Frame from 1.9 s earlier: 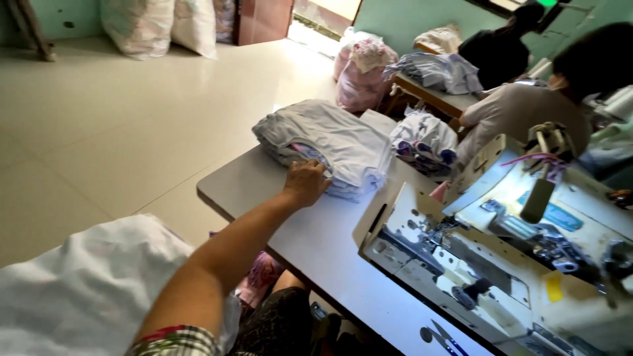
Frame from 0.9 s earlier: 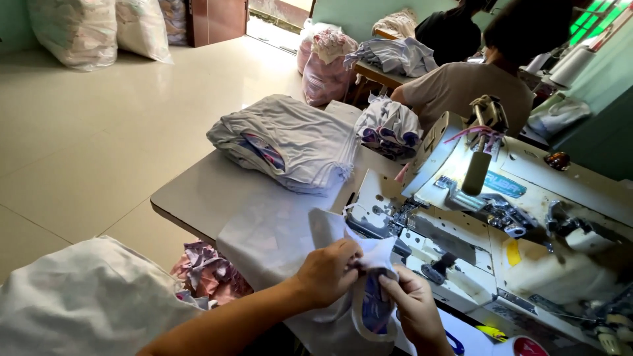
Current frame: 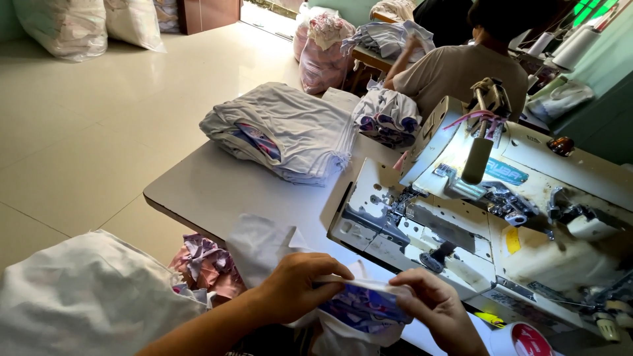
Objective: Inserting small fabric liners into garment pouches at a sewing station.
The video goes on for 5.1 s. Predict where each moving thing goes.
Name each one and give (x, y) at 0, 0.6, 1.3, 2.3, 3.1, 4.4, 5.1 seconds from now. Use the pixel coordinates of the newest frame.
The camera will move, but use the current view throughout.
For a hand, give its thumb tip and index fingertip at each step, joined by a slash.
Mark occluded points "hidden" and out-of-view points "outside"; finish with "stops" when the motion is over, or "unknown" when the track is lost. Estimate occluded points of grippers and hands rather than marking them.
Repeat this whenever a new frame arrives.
white inside-out shirt with purple print: (321, 287) (309, 276) (304, 198) (331, 191) (338, 186) (323, 188) (333, 177)
left hand: (343, 285)/(351, 281) (296, 209)/(302, 212) (390, 187)/(391, 190) (379, 197)/(382, 199) (396, 184)/(401, 184) (358, 219)/(347, 203) (380, 266)/(392, 234)
right hand: (401, 295)/(391, 288) (344, 254)/(344, 257) (384, 253)/(375, 237) (398, 244)/(400, 240) (403, 231)/(402, 227) (388, 233)/(388, 225) (392, 254)/(392, 241)

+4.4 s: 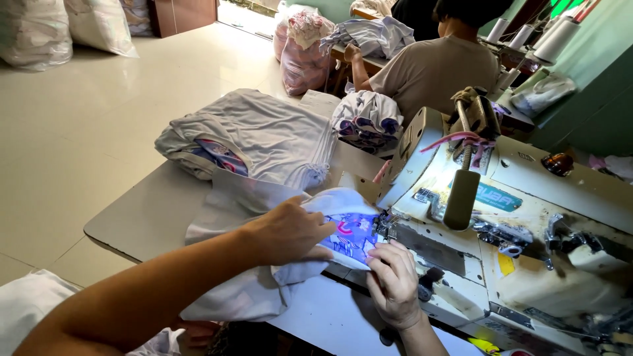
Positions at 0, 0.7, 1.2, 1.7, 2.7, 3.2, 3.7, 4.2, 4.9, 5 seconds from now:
white inside-out shirt with purple print: (277, 242) (278, 240) (287, 251) (282, 248) (283, 239) (286, 259) (283, 255) (290, 273) (298, 267) (298, 266)
left hand: (333, 256)/(319, 236) (358, 321)/(372, 276) (363, 261)/(375, 252) (358, 247)/(361, 234) (348, 253)/(348, 255) (352, 230)/(354, 231) (339, 223)/(335, 204) (371, 259)/(364, 260) (361, 228)/(368, 220) (359, 226)/(369, 215)
right hand: (369, 269)/(368, 261) (372, 302)/(372, 285) (370, 270)/(372, 259) (373, 262)/(371, 248) (378, 289)/(373, 284) (375, 266)/(372, 261) (373, 256)/(371, 251) (367, 280)/(369, 278) (376, 285)/(374, 279) (374, 280)/(373, 272)

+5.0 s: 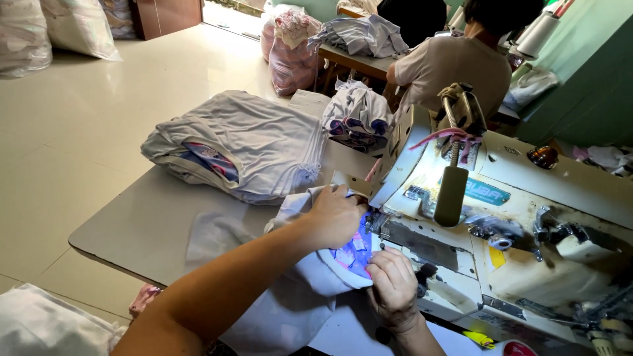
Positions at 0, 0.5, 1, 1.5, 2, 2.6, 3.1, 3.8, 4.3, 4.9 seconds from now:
white inside-out shirt with purple print: (292, 267) (292, 270) (284, 273) (283, 259) (311, 229) (304, 234) (311, 212) (299, 222) (303, 229) (306, 212)
left hand: (352, 224)/(362, 213) (351, 205)/(359, 193) (320, 250)/(322, 227) (350, 347)/(343, 336) (305, 227)/(330, 201) (339, 254)/(344, 255) (342, 233)/(353, 225) (324, 274)/(305, 273) (330, 258)/(352, 246) (340, 236)/(353, 224)
right hand: (368, 277)/(367, 269) (363, 259)/(364, 246) (362, 271)/(358, 266) (352, 292)/(349, 283) (341, 298)/(341, 291) (367, 291)/(367, 285) (374, 266)/(366, 260) (361, 263)/(360, 255) (363, 295)/(362, 282) (362, 266)/(363, 255)

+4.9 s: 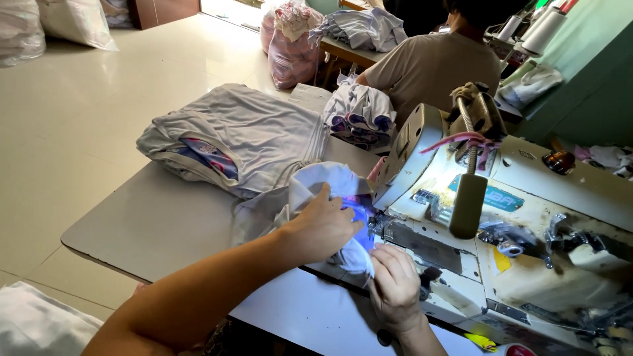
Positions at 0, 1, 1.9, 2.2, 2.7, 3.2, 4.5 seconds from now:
white inside-out shirt with purple print: (307, 213) (299, 228) (287, 236) (282, 237) (296, 235) (285, 241) (291, 236)
blue-handled thread snips: hidden hidden (381, 292) (374, 277) (383, 308) (335, 290) (367, 279)
left hand: (342, 237)/(355, 225) (300, 248)/(306, 224) (346, 253)/(342, 257) (343, 251)/(337, 254) (313, 237)/(306, 244) (338, 275)/(331, 275) (352, 255)/(347, 257)
right hand: (365, 270)/(367, 259) (397, 326)/(396, 308) (378, 304)/(384, 279) (362, 281)/(364, 258) (365, 313)/(367, 278) (324, 293)/(324, 279) (359, 285)/(362, 256)

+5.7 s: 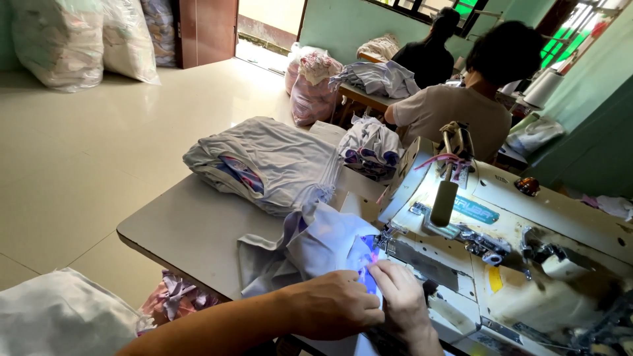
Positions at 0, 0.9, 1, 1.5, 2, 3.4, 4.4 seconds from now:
white inside-out shirt with purple print: (316, 252) (325, 244) (324, 239) (322, 216) (319, 216) (319, 223) (310, 219)
blue-handled thread snips: hidden (378, 324) (378, 324) (378, 324) (378, 324) hidden (381, 337)
left hand: (369, 311)/(355, 320) (349, 262)/(351, 266) (353, 258)/(351, 265) (361, 233)/(364, 233) (356, 225)/(361, 222) (399, 232)/(411, 211) (372, 224)/(370, 211)
right hand: (378, 279)/(371, 268) (378, 300)/(376, 296) (377, 301)/(374, 294) (375, 269)/(375, 260) (372, 266)/(373, 256) (335, 309)/(351, 313) (377, 344)/(381, 332)

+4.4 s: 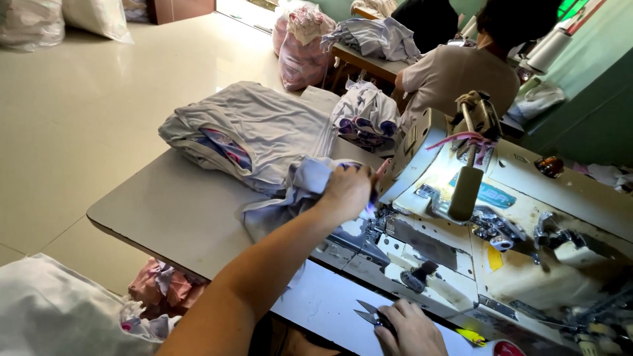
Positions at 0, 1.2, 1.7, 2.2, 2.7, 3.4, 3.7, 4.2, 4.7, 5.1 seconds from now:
white inside-out shirt with purple print: (302, 198) (292, 222) (292, 225) outside outside outside outside outside outside outside
blue-handled thread snips: (376, 316) (368, 242) (373, 249) (393, 332) stops
left hand: (368, 202)/(366, 187) (355, 226)/(341, 229) (356, 229)/(343, 230) outside (257, 343)/(240, 331) outside outside outside outside (241, 186)/(238, 178)
right hand: (372, 324)/(376, 310) (367, 251)/(376, 237) (374, 263)/(380, 251) (389, 332)/(394, 311) (402, 353)/(395, 350) (360, 255)/(350, 203) (129, 154)/(147, 162) outside outside (335, 323)/(329, 320)

